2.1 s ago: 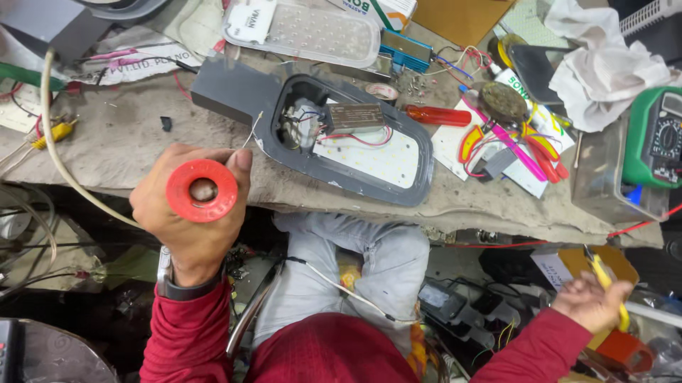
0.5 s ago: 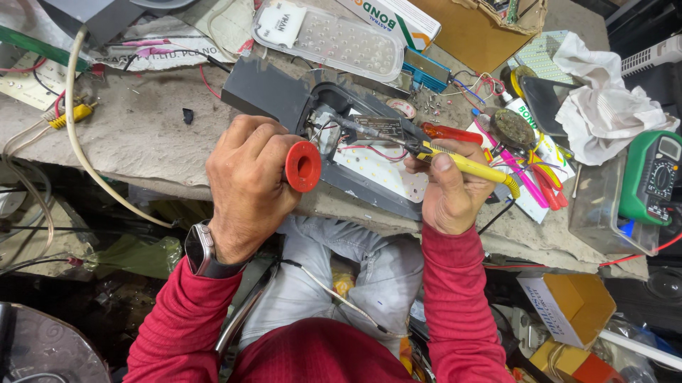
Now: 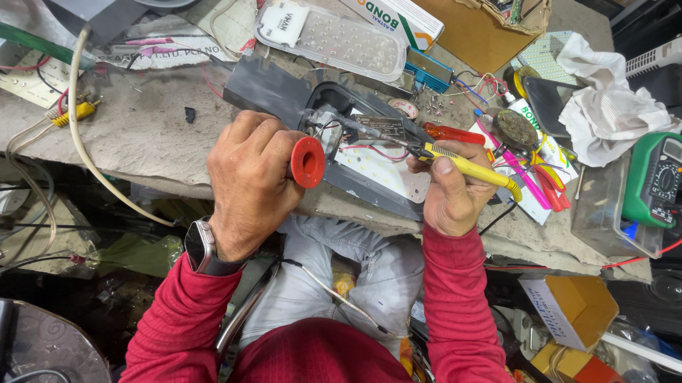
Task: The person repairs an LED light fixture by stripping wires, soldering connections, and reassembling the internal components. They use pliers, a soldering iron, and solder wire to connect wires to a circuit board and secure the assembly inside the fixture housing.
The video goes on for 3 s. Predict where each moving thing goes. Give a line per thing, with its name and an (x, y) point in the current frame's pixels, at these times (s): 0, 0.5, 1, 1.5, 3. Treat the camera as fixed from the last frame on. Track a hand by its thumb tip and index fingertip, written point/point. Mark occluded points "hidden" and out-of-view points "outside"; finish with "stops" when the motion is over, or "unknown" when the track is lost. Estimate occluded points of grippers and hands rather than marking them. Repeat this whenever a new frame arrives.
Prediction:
red solder wire spool: (305, 163) (305, 162) (311, 162) (312, 159) (232, 203)
yellow soldering iron: (439, 155) (439, 156) (441, 158) (439, 157) (428, 174)
left hand: (304, 157)/(301, 143) (306, 156)/(302, 142) (303, 162)/(305, 142) (304, 159)/(306, 141) (266, 172)/(245, 171)
right hand: (445, 162)/(445, 147) (444, 164)/(446, 148) (445, 165)/(446, 150) (443, 163)/(444, 149) (429, 179)/(434, 163)

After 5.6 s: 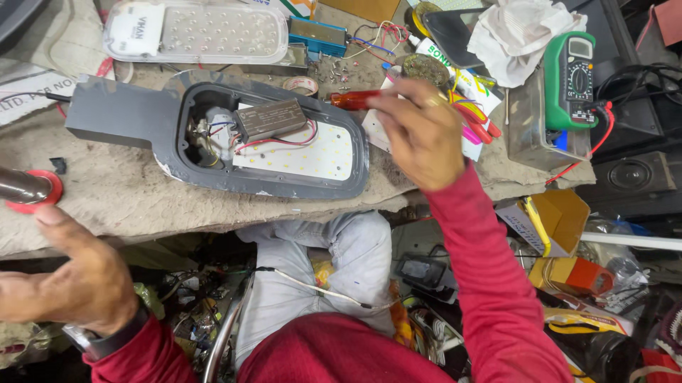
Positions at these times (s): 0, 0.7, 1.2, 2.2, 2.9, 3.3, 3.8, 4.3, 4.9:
black electrical tape roll: (302, 86) (331, 91) (316, 159) (299, 173) (310, 178) (302, 187) (282, 80) (264, 104) hidden
metal LED driver module: (271, 119) (271, 119) (271, 119) (271, 119) (271, 119) (271, 119) (271, 119) (233, 119) (204, 84)
left hand: (58, 233)/outside (95, 243)/(63, 242) (286, 199)/(273, 176) (293, 227)/(278, 218) (295, 240)/(273, 230) (257, 233)/(243, 225) (149, 149)/(124, 138) (187, 141)/(145, 88) (162, 125)/(131, 59)
right hand: (389, 117)/(383, 106) (341, 115)/(331, 109) (310, 196)/(311, 191) (297, 201)/(309, 191) (306, 207)/(314, 204) (280, 216)/(278, 186) (244, 117)/(257, 85) (261, 137)/(241, 93) (247, 69)/(205, 48)

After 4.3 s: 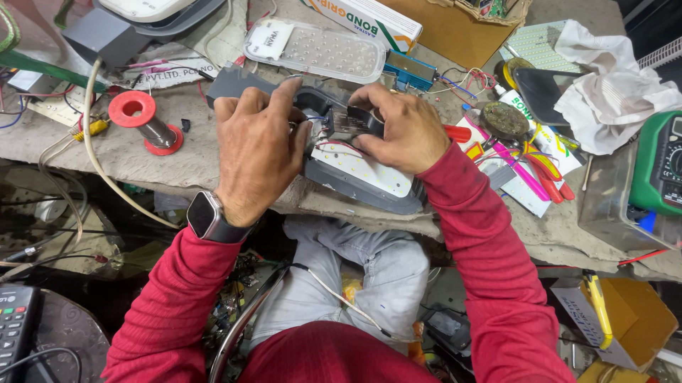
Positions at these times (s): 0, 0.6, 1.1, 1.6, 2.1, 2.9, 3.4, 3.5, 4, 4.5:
black electrical tape roll: (364, 119) hidden hidden hidden hidden (370, 107) (384, 109) (383, 107) (420, 125) (362, 137)
metal LED driver module: (343, 120) (337, 86) (339, 96) (341, 94) (339, 94) (343, 96) (342, 104) (341, 107) (360, 103) (310, 63)
left hand: (307, 126)/(297, 79) (293, 111)/(294, 57) (302, 109)/(296, 54) (295, 107)/(290, 63) (307, 121)/(300, 119) (308, 114)/(301, 110) (301, 106)/(303, 88) (300, 101)/(303, 87) (358, 111)/(344, 75) (324, 64)/(301, 27)
right hand: (359, 141)/(357, 102) (368, 84)/(347, 60) (368, 88)/(345, 75) (370, 88)/(349, 73) (366, 90)/(349, 71) (362, 108)/(357, 66) (370, 122)/(387, 76) (371, 120)/(389, 85) (411, 112)/(419, 98) (355, 156)/(357, 116)

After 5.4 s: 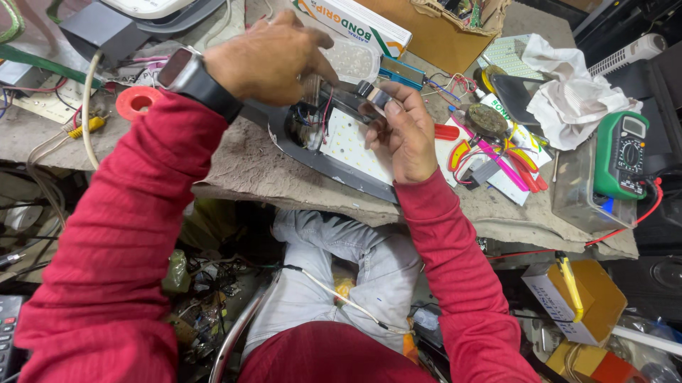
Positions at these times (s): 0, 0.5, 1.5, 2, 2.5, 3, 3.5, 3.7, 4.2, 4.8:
black electrical tape roll: (374, 96) (370, 120) (334, 119) (339, 117) (332, 119) (333, 118) (335, 116) (335, 117) (338, 115) (332, 121)
left hand: (307, 83)/(331, 77) (302, 97)/(332, 75) (283, 90)/(316, 67) (285, 89)/(316, 67) (288, 89)/(318, 64) (294, 107)/(294, 55) (301, 101)/(303, 56) (304, 106)/(303, 56) (311, 113)/(307, 61) (306, 107)/(305, 62)
right hand: (392, 106)/(383, 91) (366, 140)/(366, 98) (331, 137)/(333, 93) (335, 132)/(341, 83) (337, 127)/(333, 83) (342, 123)/(333, 82) (346, 120)/(336, 82) (349, 119)/(339, 81) (355, 126)/(339, 80) (335, 120)/(337, 73)

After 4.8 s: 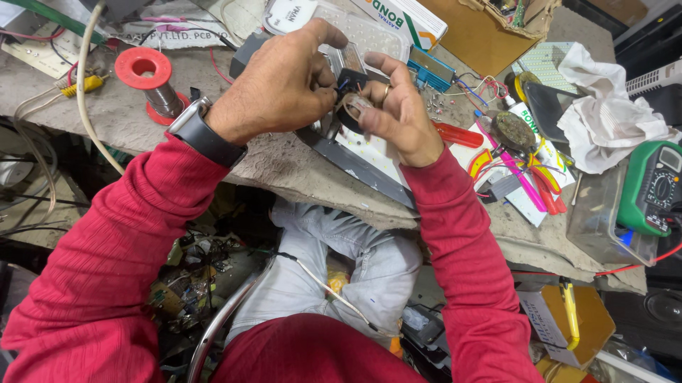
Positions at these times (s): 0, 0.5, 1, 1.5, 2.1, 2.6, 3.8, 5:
black electrical tape roll: (356, 112) (361, 115) (359, 119) (361, 118) (364, 113) (369, 120) (322, 77) (332, 59)
metal LED driver module: (350, 67) (349, 62) (348, 60) (350, 67) (356, 64) (358, 73) stops
left hand: (330, 93)/(336, 41) (334, 104)/(341, 52) (339, 100)/(339, 55) (336, 101)/(343, 52) (338, 95)/(336, 59) (337, 91)/(331, 61) (322, 70)/(326, 59) (328, 103)/(322, 92)
right hand: (360, 112)/(369, 57) (363, 111)/(379, 57) (351, 105)/(374, 69) (345, 112)/(372, 77) (349, 113)/(377, 83) (370, 106)/(373, 78) (354, 113)/(345, 67) (355, 100)/(363, 63)

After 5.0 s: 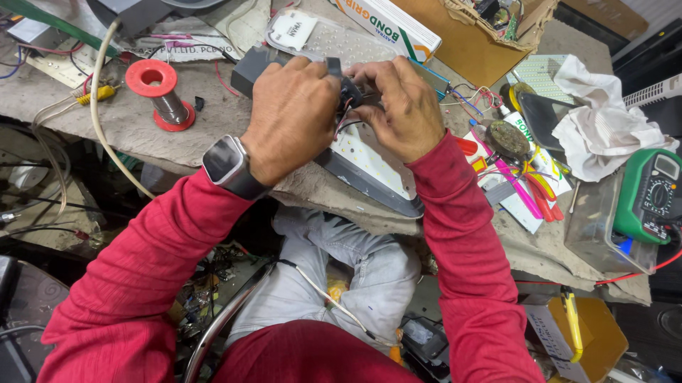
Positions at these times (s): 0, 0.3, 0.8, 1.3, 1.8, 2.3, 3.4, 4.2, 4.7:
metal LED driver module: (357, 88) (347, 77) (351, 78) (348, 76) (352, 83) (357, 96) (362, 87) (360, 90) (346, 81)
left hand: (331, 113)/(325, 103) (331, 95)/(316, 96) (328, 96)/(316, 96) (330, 92)/(319, 88) (332, 89)/(323, 92) (334, 113)/(329, 108) (341, 103)/(328, 108) (330, 113)/(330, 105) (326, 108)/(320, 89)
right hand: (356, 110)/(362, 76) (349, 90)/(374, 82) (340, 108)/(350, 99) (337, 113)/(350, 99) (343, 117)/(358, 106) (345, 123)/(365, 119) (352, 118)/(382, 90) (363, 129)/(383, 101) (361, 113)/(366, 84)

